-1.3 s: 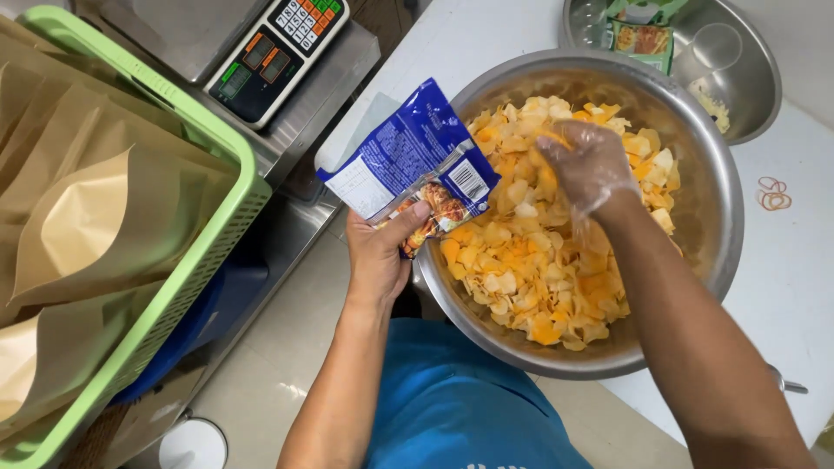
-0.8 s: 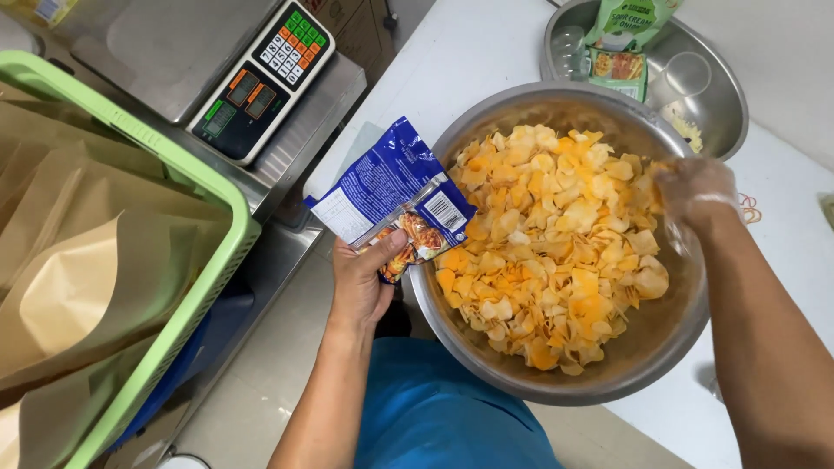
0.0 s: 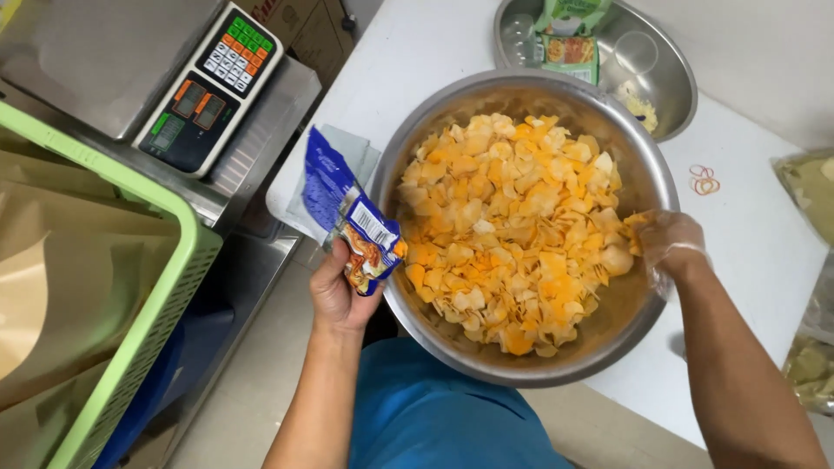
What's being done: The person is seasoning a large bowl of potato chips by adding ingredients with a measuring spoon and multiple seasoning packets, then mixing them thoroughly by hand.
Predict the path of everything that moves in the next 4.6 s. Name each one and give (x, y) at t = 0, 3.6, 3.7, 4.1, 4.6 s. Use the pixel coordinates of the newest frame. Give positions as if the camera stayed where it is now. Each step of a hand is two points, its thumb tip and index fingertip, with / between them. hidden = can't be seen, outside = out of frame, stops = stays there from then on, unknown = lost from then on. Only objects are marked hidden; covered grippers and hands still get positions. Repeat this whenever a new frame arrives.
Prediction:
blue seasoning packet: (349, 212) (594, 114) stops
large steel bowl of potato chips: (524, 228) (517, 321) (510, 313) (675, 262) (538, 322)
left hand: (346, 247)/(362, 218) (364, 209)/(369, 217) (350, 208)/(347, 235) (344, 230)/(344, 266) (379, 177)/(376, 196)
right hand: (636, 236)/(637, 232) (671, 371)/(662, 384) (670, 374)/(654, 393) (776, 424)/(785, 429) (691, 386)/(672, 395)

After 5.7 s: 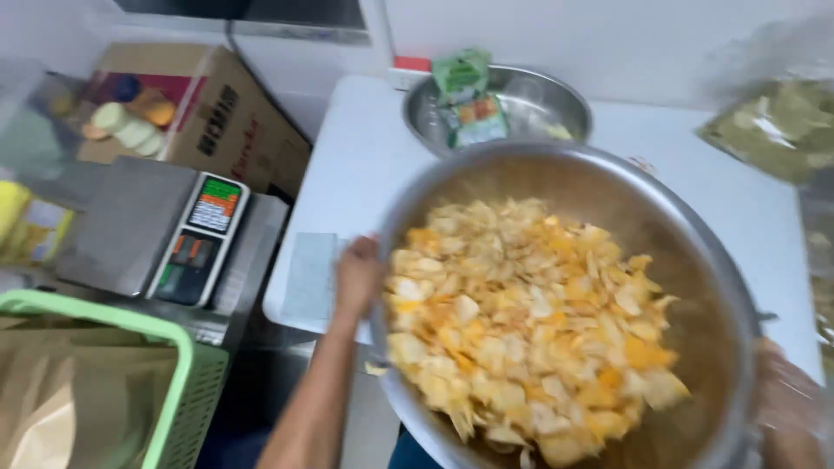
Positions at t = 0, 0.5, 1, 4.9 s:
large steel bowl of potato chips: (563, 319) (530, 307) (532, 292) (550, 278)
left hand: (364, 231)/(369, 249) (327, 230)/(333, 257) (359, 234)/(358, 261) (97, 155)/(91, 174)
right hand: (731, 347)/(722, 347) (740, 328)/(737, 337) (703, 341)/(697, 347) unknown

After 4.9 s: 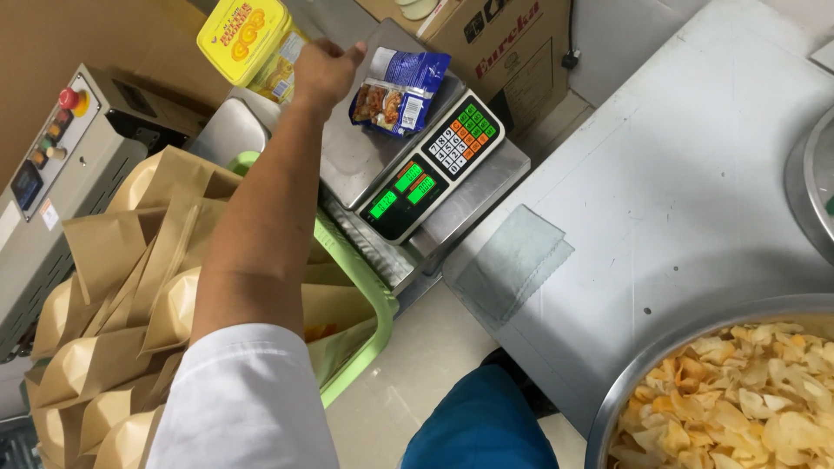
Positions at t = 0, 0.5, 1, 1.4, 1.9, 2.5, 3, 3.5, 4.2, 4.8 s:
blue seasoning packet: (399, 91) (405, 93) (396, 37) (617, 104) outside outside (719, 380) (706, 397) (655, 382) (677, 380)
left hand: (363, 43)/(348, 60) (375, 87)/(355, 84) (384, 53)/(392, 56) (565, 140)/(618, 118) outside outside (686, 453)/(695, 366) (675, 453)/(684, 414) (637, 440)/(635, 402) (665, 434)/(663, 394)

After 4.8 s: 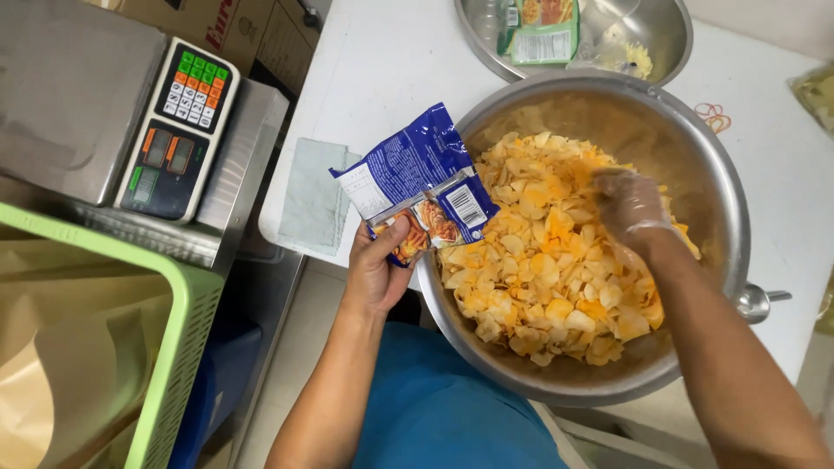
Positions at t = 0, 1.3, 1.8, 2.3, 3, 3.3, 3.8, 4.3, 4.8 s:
blue seasoning packet: (417, 186) (427, 213) (423, 199) (442, 212) (569, 251) (565, 246) (496, 183) (446, 183) (468, 180)
left hand: (408, 215)/(399, 192) (419, 236)/(413, 202) (415, 232)/(412, 197) (434, 233)/(431, 208) (562, 282)/(550, 239) (561, 274)/(545, 239) (496, 226)/(476, 194) (445, 231)/(427, 190) (464, 218)/(446, 190)
right hand: (603, 197)/(596, 193) (648, 208)/(658, 216) (631, 217)/(628, 217) (584, 280)/(587, 269) (584, 271)/(580, 264) (585, 266)/(587, 265) (576, 233)/(569, 211) (689, 195)/(674, 195) (615, 290)/(608, 277)

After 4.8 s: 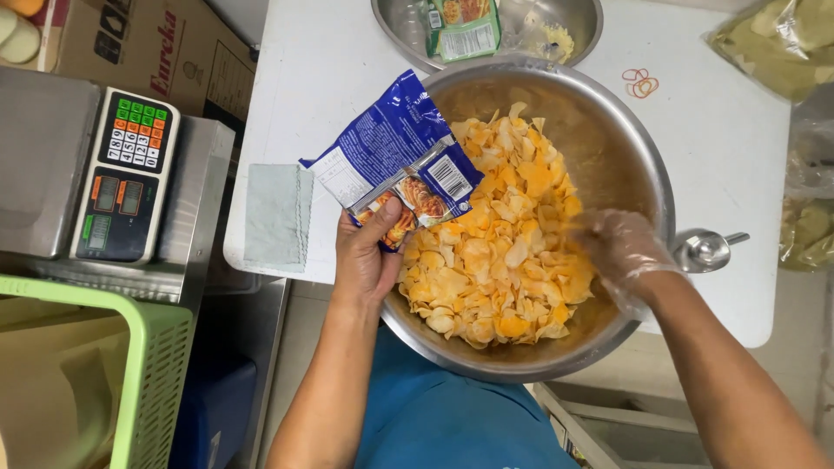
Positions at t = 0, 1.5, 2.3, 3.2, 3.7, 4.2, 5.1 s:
blue seasoning packet: (395, 160) (331, 185) (373, 181) (318, 187) (393, 162) (424, 189) (318, 171)
left hand: (396, 197)/(377, 174) (333, 212)/(323, 181) (375, 206)/(358, 181) (325, 215)/(308, 190) (399, 190)/(380, 166) (440, 214)/(409, 189) (332, 190)/(307, 174)
right hand: (568, 250)/(563, 240) (486, 164)/(493, 165) (545, 281)/(543, 252) (519, 195)/(527, 170) (515, 212)/(519, 195) (472, 210)/(469, 207) (470, 222)/(471, 221)

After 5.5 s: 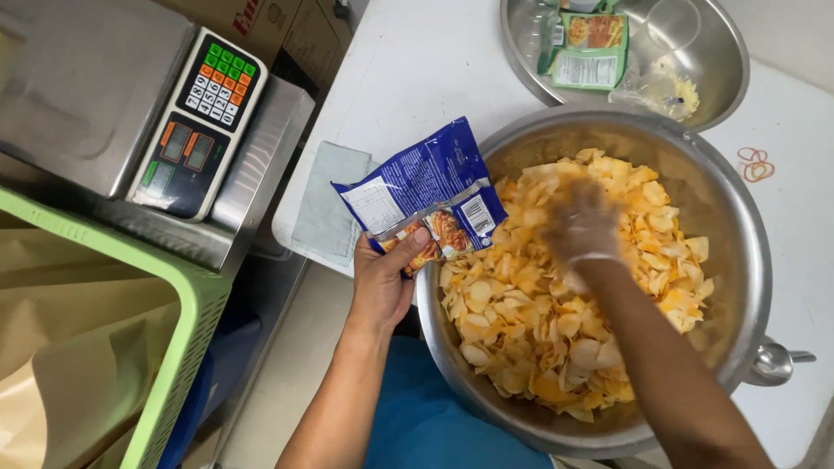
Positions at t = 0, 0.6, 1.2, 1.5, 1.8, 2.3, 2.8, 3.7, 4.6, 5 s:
blue seasoning packet: (424, 197) (409, 203) (439, 216) (483, 256) (481, 258) (437, 239) (456, 226) (513, 238) (487, 257) (565, 310)
left hand: (434, 224)/(412, 198) (421, 232)/(398, 209) (449, 247)/(422, 220) (484, 284)/(459, 254) (492, 292)/(461, 256) (451, 271)/(421, 246) (460, 267)/(444, 222) (524, 284)/(491, 245) (493, 285)/(470, 260) (564, 339)/(543, 309)
right hand: (536, 234)/(551, 204) (485, 252)/(497, 226) (475, 328)/(477, 328) (532, 286)/(511, 281) (529, 271)/(523, 263) (573, 207)/(576, 201) (647, 267)/(655, 268) (628, 257)/(627, 256) (575, 335)/(609, 310) (606, 326)/(593, 309)

